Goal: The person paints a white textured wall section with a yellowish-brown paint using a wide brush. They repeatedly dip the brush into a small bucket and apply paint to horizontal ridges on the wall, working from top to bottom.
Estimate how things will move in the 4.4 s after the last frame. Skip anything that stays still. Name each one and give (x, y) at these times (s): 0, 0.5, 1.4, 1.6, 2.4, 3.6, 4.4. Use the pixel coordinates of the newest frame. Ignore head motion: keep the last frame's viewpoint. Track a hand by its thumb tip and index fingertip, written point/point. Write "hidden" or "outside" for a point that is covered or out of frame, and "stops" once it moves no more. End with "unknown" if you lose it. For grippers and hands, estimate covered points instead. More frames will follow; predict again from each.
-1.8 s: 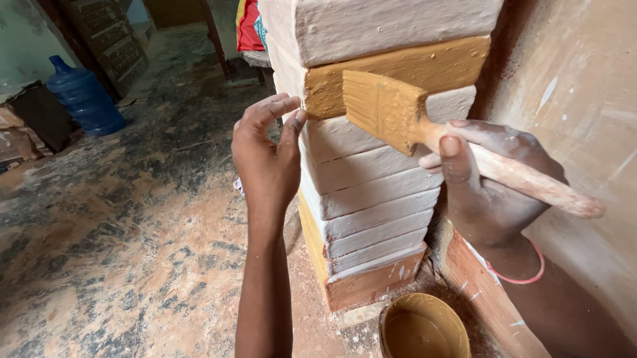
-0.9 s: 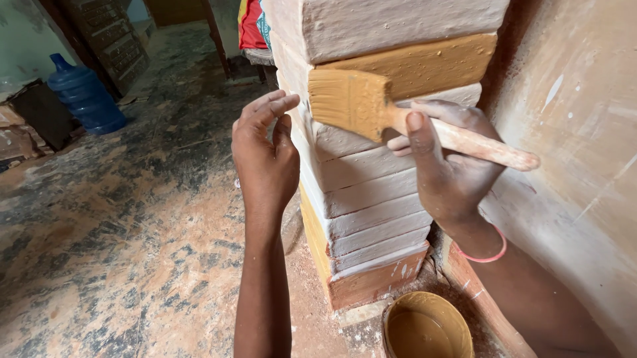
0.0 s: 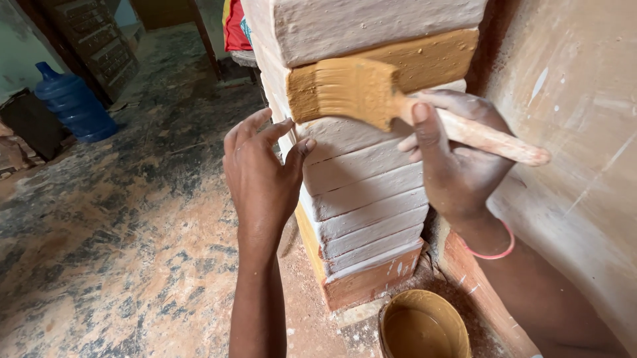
wide wooden-handled paintbrush: (408, 107) (381, 147) (375, 162) (397, 137) (410, 100) (507, 88) (401, 137)
left hand: (313, 147)/(288, 127) (310, 144)/(289, 127) (303, 138)/(291, 126) (302, 138)/(291, 124) (301, 142)/(289, 124) (308, 151)/(289, 129) (305, 153)/(287, 133)
right hand: (422, 111)/(428, 101) (384, 187)/(382, 162) (367, 195)/(364, 180) (382, 165)/(389, 153) (424, 106)/(423, 91) (501, 89)/(508, 81) (389, 171)/(390, 159)

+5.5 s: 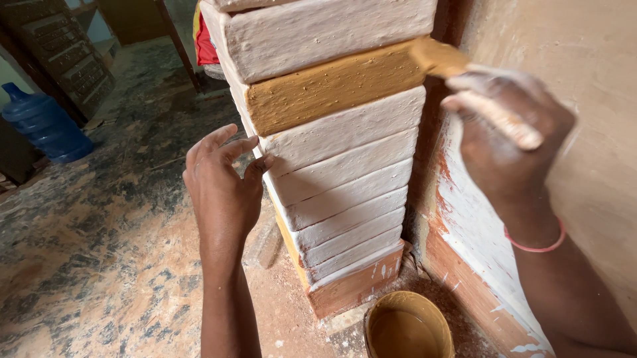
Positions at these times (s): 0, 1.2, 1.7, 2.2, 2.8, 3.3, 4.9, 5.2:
wide wooden-handled paintbrush: (466, 85) (323, 152) (358, 115) (471, 78) (419, 326) (410, 333) (466, 299) (487, 299)
left hand: (270, 162)/(254, 145) (277, 171)/(256, 143) (286, 177)/(258, 146) (286, 165)/(262, 149) (268, 151)/(255, 149) (268, 163)/(262, 161) unknown
right hand: (444, 99)/(456, 88) (318, 175)/(320, 161) (378, 126)/(378, 111) (477, 89)/(485, 77) (423, 336)/(415, 325) (408, 341)/(400, 335) (483, 309)/(478, 316) (514, 307)/(499, 307)

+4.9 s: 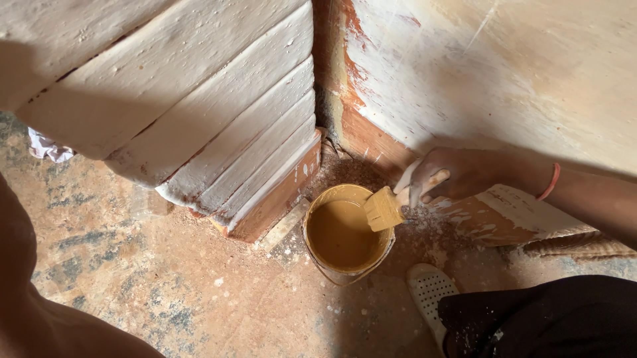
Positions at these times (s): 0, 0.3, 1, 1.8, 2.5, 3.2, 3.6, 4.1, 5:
wide wooden-handled paintbrush: (400, 200) (420, 194) (407, 151) (239, 68) (298, 40) (233, 58) outside (321, 15) (274, 31)
right hand: (418, 205)/(414, 214) (447, 194)/(433, 198) (420, 137)/(423, 148) (308, 80)/(337, 56) (322, 49)/(343, 16) (254, 62)/(277, 44) outside (316, 41)/(339, 15) (244, 78)/(239, 40)

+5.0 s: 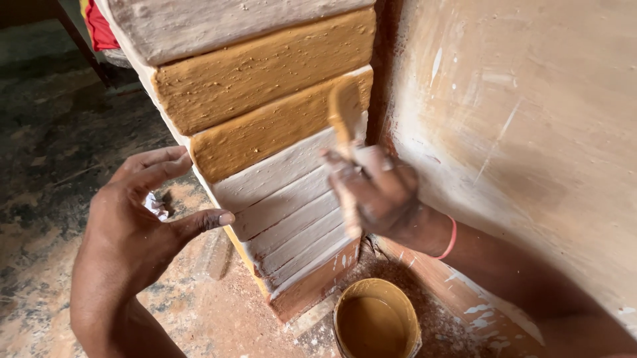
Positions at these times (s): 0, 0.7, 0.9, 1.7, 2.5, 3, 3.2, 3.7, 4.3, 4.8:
wide wooden-handled paintbrush: (345, 151) (389, 138) (369, 134) (355, 144) (357, 193) (316, 200) (319, 215) (340, 191) (315, 209) (366, 177)
left hand: (227, 219)/(195, 167) (221, 226)/(189, 175) (224, 221)/(188, 175) (222, 221)/(191, 171) (237, 252)/(208, 202) (236, 253)/(221, 200) (239, 245)/(224, 212) (252, 239)/(227, 193) (241, 253)/(229, 187) (235, 256)/(207, 205)
right hand: (321, 173)/(324, 152) (379, 161)/(369, 144) (356, 158)/(356, 150) (338, 169)/(351, 154) (367, 211)/(372, 193) (329, 210)/(330, 198) (319, 218)/(332, 205) (338, 222)/(346, 200) (320, 222)/(317, 203) (377, 192)/(382, 176)

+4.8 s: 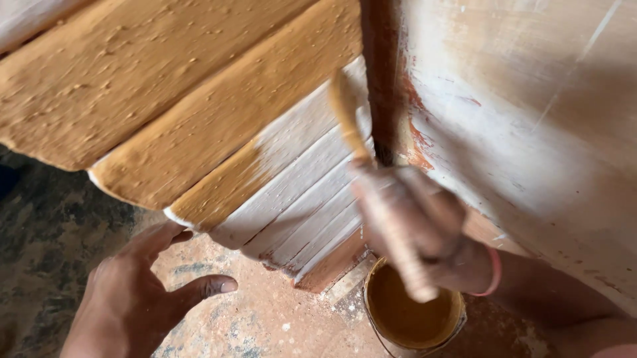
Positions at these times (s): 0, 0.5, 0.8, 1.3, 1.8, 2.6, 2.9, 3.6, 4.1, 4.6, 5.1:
wide wooden-handled paintbrush: (366, 167) (338, 192) (399, 147) (307, 219) (396, 146) (470, 99) (401, 154) (419, 142) (351, 191) (426, 253) (403, 270)
left hand: (231, 279)/(189, 222) (226, 289)/(191, 230) (226, 289)/(181, 238) (233, 285)/(187, 240) (224, 284)/(184, 233) (216, 279)/(169, 230) (216, 281)/(173, 231) (229, 281)/(185, 236) (230, 286)/(188, 232) (223, 253)/(184, 224) (219, 231)/(197, 212)
right hand: (384, 184)/(388, 165) (355, 202)/(351, 182) (408, 173)/(410, 151) (317, 240)/(315, 231) (378, 168)/(375, 142) (453, 112)/(457, 108) (394, 176)/(387, 163) (404, 160)/(409, 147) (332, 245)/(328, 227) (413, 275)/(386, 261) (406, 280)/(396, 270)

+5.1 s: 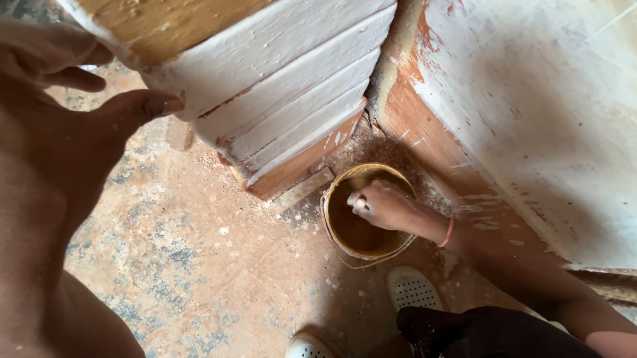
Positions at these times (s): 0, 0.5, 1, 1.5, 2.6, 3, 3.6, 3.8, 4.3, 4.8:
wide wooden-handled paintbrush: (356, 200) (367, 203) (431, 161) (448, 157) (440, 166) (442, 168) (438, 168) (446, 164) (446, 175) (466, 206)
left hand: (156, 102)/(120, 62) (154, 116)/(113, 84) (168, 113)/(127, 79) (175, 102)/(137, 66) (179, 103)/(138, 65) (178, 104)/(139, 65) (180, 104)/(142, 66) (180, 105)/(141, 67) (178, 101)/(139, 62) (136, 79)/(79, 40)
right hand: (357, 210)/(348, 199) (361, 214)/(357, 210) (436, 152)/(433, 151) (452, 147)/(448, 143) (447, 130)/(450, 160) (445, 147)/(449, 160) (441, 151)/(444, 163) (452, 144)/(453, 154) (469, 183)/(457, 181) (488, 222)/(481, 199)

